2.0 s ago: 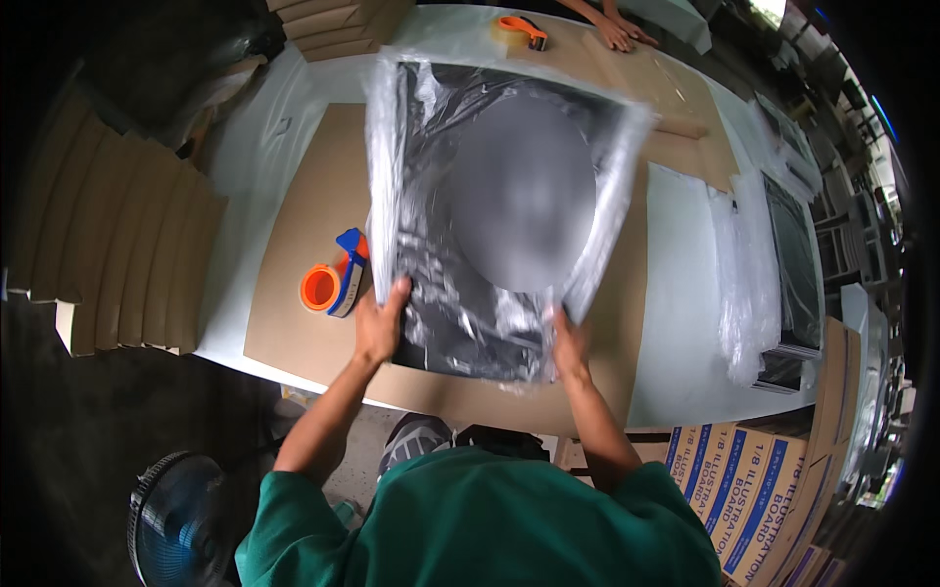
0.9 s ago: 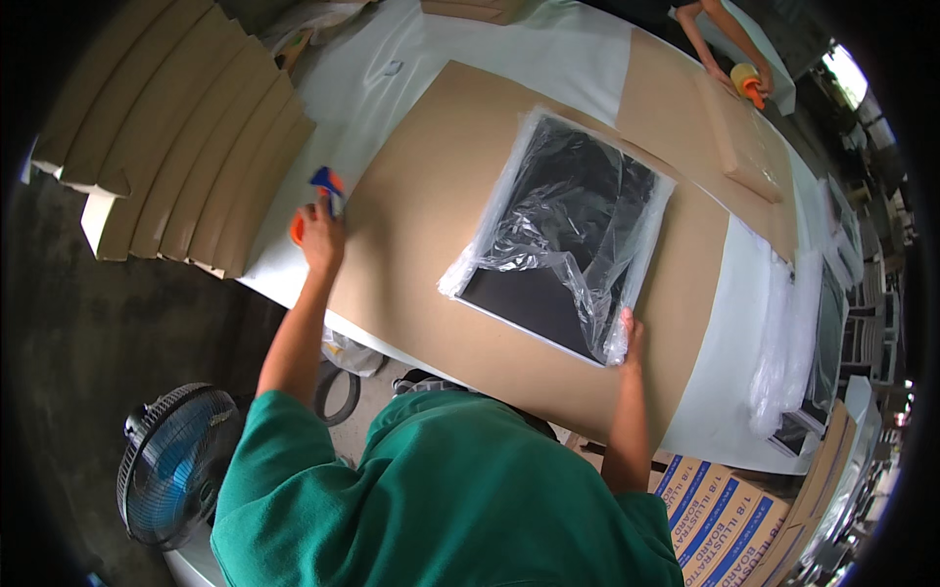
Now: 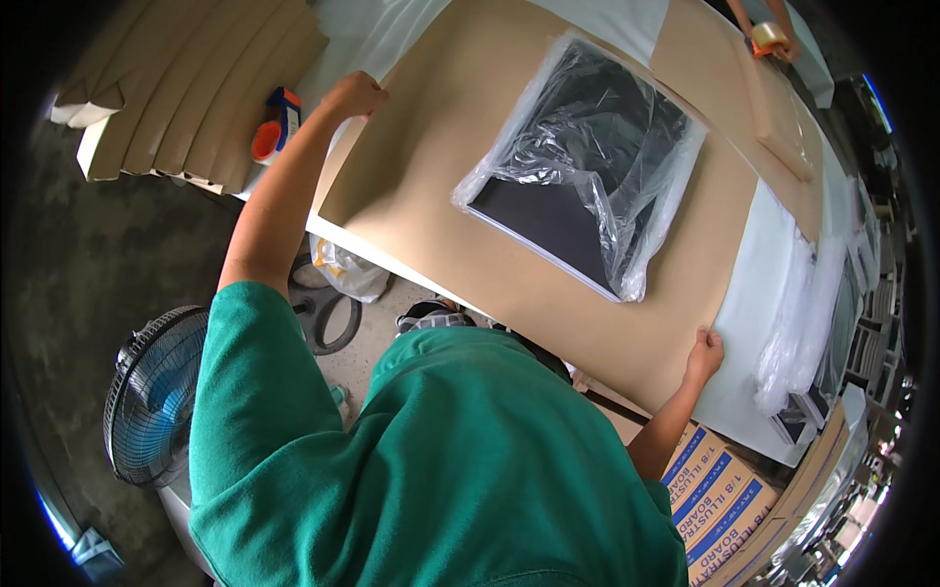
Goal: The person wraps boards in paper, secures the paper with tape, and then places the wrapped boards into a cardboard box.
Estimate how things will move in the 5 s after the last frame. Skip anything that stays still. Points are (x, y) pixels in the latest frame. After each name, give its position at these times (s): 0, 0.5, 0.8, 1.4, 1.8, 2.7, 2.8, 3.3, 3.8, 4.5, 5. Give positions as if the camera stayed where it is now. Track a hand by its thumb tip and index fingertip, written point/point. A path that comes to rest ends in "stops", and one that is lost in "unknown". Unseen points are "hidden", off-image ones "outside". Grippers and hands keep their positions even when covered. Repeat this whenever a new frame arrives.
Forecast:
brown wrapping paper sheet: (492, 242) (581, 291) (604, 187) (604, 184) (602, 181) (590, 175) (600, 178) (591, 178) (585, 189) (581, 177) (588, 184)
orange and blue tape dispenser: (276, 128) (276, 128) (276, 128) (276, 128) (276, 128) (276, 128) (276, 128) (276, 128) (276, 128) (585, 91) (492, 211)
left hand: (387, 97)/(377, 102) (524, 67)/(516, 91) (637, 194)/(625, 201) (574, 112)/(574, 82) (601, 136)/(615, 111) (581, 61)/(572, 44) (605, 90)/(606, 67) (614, 111)/(625, 91) (362, 118)/(348, 97) (608, 84)/(598, 63) (534, 205)/(527, 168)
right hand: (702, 326)/(709, 329) (746, 238)/(733, 239) (706, 190)/(691, 179) (665, 163)/(656, 157) (600, 146)/(599, 143) (590, 157)/(596, 178) (602, 163)/(602, 185) (594, 153)/(592, 169) (589, 173)/(593, 159) (554, 165)/(606, 104) (566, 178)/(613, 111)

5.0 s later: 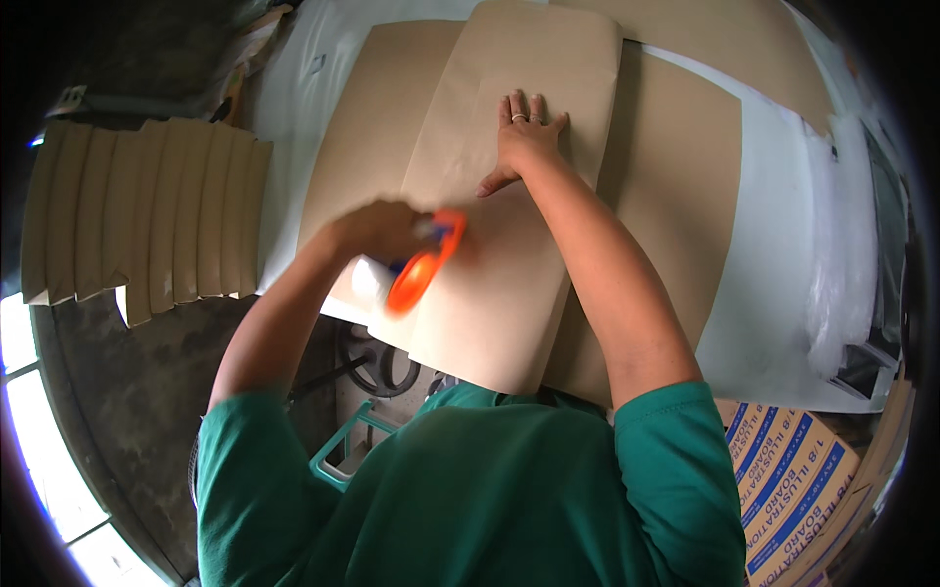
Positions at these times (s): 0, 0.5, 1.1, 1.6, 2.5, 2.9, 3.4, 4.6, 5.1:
orange and blue tape dispenser: (411, 264) (428, 213) (449, 155) (457, 157) (353, 187) (332, 176) stops
left hand: (442, 244)/(440, 204) outside (476, 137)/(465, 119) (481, 138)/(469, 124) (388, 188)/(385, 153) (394, 198)/(382, 163) (405, 285)/(405, 243) (439, 255)/(420, 201) (454, 274)/(455, 217)
right hand: (490, 191)/(512, 97) (490, 189)/(509, 98) (491, 180)/(492, 93) (492, 94)/(493, 74) (500, 97)/(514, 65) (501, 290)/(495, 256) (567, 338)/(586, 313) (558, 295)/(559, 292) (517, 292)/(561, 260)

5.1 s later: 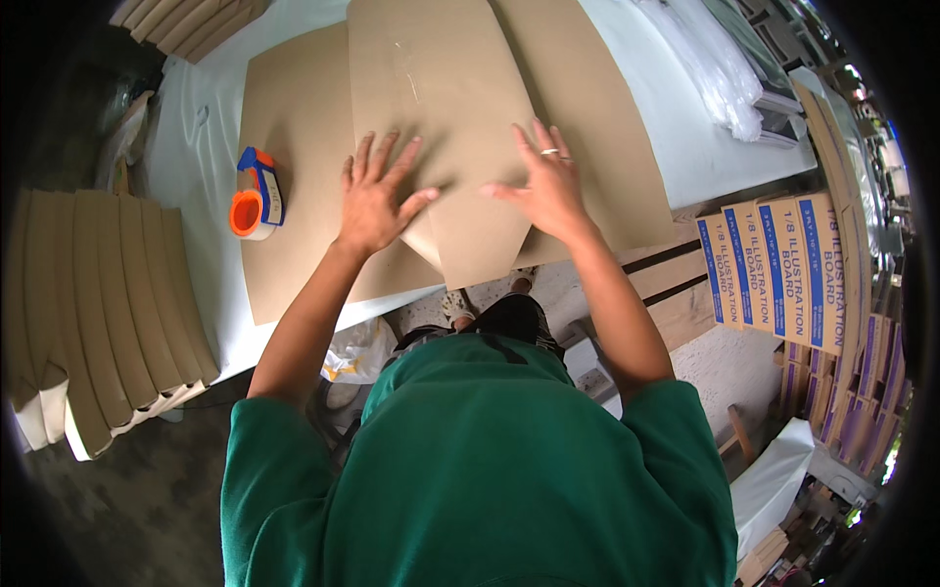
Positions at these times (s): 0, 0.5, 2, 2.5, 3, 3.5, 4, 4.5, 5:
brown wrapping paper sheet: (448, 117) (453, 120) (507, 106) (509, 106) (511, 102) (505, 86) (495, 98) stops
orange and blue tape dispenser: (256, 195) (256, 195) (256, 195) (262, 193) (459, 59) (498, 168) (460, 129) (528, 142) (500, 148)
left hand: (431, 202)/(411, 144) (441, 206)/(437, 156) (553, 183)/(533, 185) (356, 136)/(322, 135) (494, 75)/(477, 25) (537, 167)/(529, 142) (469, 69)/(535, 92) (562, 154)/(546, 86) (544, 167)/(526, 100)
right hand: (499, 182)/(522, 133) (523, 191)/(548, 132) (583, 179)/(599, 157) (538, 193)/(572, 161) (530, 183)/(566, 146) (526, 186)/(578, 156) (525, 188)/(570, 152) (549, 184)/(567, 156) (552, 135)/(540, 142)

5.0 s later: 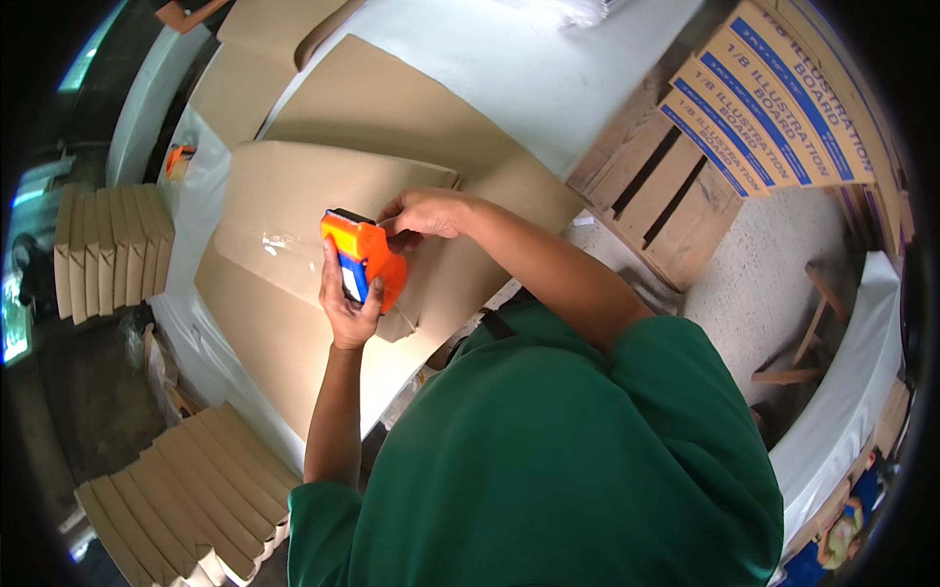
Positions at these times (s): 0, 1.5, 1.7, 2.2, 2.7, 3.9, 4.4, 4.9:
left hand: (380, 277)/(326, 239) (379, 279)/(323, 243) (382, 281)/(325, 246) (382, 277)/(326, 239) (383, 275)/(328, 237) (380, 260)/(354, 202) (369, 267)/(354, 214) (373, 260)/(357, 208)
right hand: (377, 232)/(377, 240) (393, 217)/(384, 219) (400, 185)/(397, 199) (395, 194)/(398, 179) (402, 185)/(407, 162) (412, 163)/(412, 160) (407, 158)/(411, 153) (429, 127)/(443, 124)

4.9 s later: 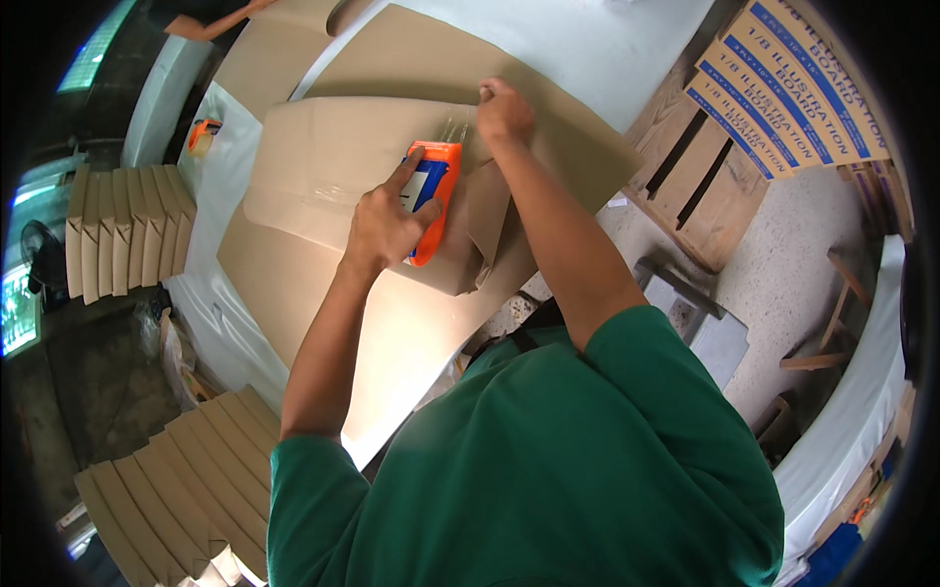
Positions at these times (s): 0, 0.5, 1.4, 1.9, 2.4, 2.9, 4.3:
brown wrapping paper sheet: (374, 183) (375, 189) (385, 187) (382, 191) (381, 202) (382, 203) (378, 166)
orange and blue tape dispenser: (427, 198) (427, 195) (400, 194) (417, 183) (409, 171) (420, 195) (425, 186)
left hand: (433, 204)/(413, 154) (433, 198)/(409, 154) (470, 185)/(464, 158) (433, 181)/(391, 143) (433, 150)/(423, 122) (442, 190)/(430, 147) (439, 179)/(409, 123)
right hand: (481, 83)/(493, 83) (541, 189)/(523, 166) (501, 199)/(489, 216) (437, 211)/(444, 207) (448, 208)/(458, 169) (448, 203)/(475, 161) (492, 83)/(485, 92)

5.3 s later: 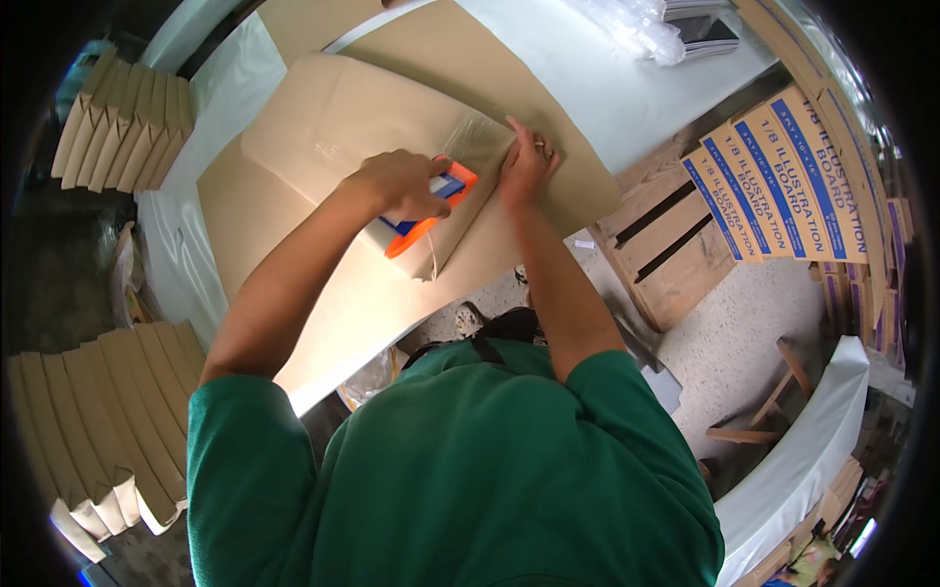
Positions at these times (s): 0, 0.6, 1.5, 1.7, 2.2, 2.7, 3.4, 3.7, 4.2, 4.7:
brown wrapping paper sheet: (379, 154) (379, 159) (390, 177) (393, 171) outside outside (443, 136) (425, 157) (408, 153) (410, 153)
orange and blue tape dispenser: (426, 205) (391, 290) (281, 307) stops
left hand: (438, 214)/(439, 165) (383, 316)/(382, 288) (328, 251)/(343, 232) (330, 240)/(345, 232) (255, 230)/(258, 187) outside (385, 183)/(343, 202) (336, 187)/(322, 198) (403, 269)/(369, 257) (485, 254)/(446, 245)
right hand: (516, 142)/(515, 121) (527, 134)/(520, 124) (477, 116)/(459, 135) (446, 139)/(454, 152) (526, 59)/outside (532, 83)/(520, 59) (504, 69)/(505, 59) (496, 101)/(488, 97) (518, 155)/(508, 120) (514, 238)/(506, 200)

